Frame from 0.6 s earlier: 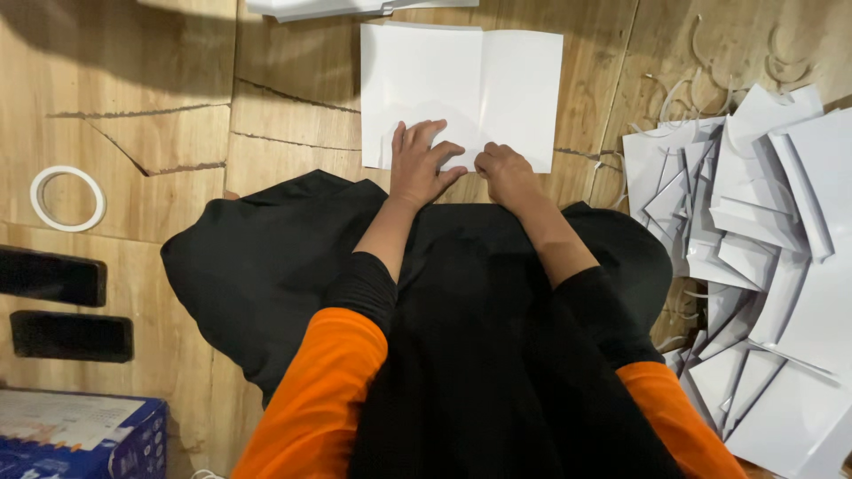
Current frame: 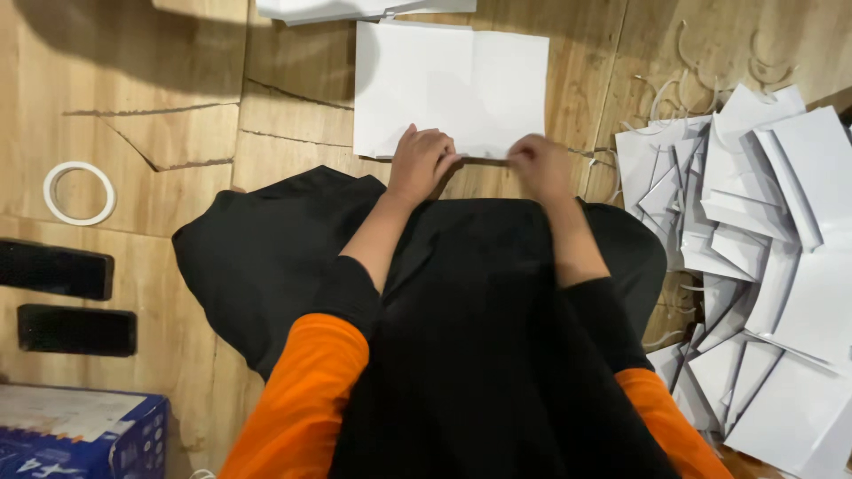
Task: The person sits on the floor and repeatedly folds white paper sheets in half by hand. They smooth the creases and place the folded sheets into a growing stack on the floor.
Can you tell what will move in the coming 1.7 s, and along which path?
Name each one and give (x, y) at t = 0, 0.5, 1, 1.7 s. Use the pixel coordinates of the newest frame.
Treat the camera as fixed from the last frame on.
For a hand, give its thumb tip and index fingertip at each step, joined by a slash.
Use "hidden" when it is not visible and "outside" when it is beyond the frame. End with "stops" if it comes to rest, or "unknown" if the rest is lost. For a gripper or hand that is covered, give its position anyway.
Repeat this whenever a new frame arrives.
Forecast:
white paper sheet with blue printed back: (453, 92) (464, 117) (542, 119) (487, 112)
left hand: (461, 155)/(448, 156) (483, 165)/(469, 161) (434, 111)/(426, 94) (411, 124)/(414, 122)
right hand: (513, 154)/(514, 150) (540, 153)/(541, 148) (612, 163)/(617, 137) (537, 143)/(537, 139)

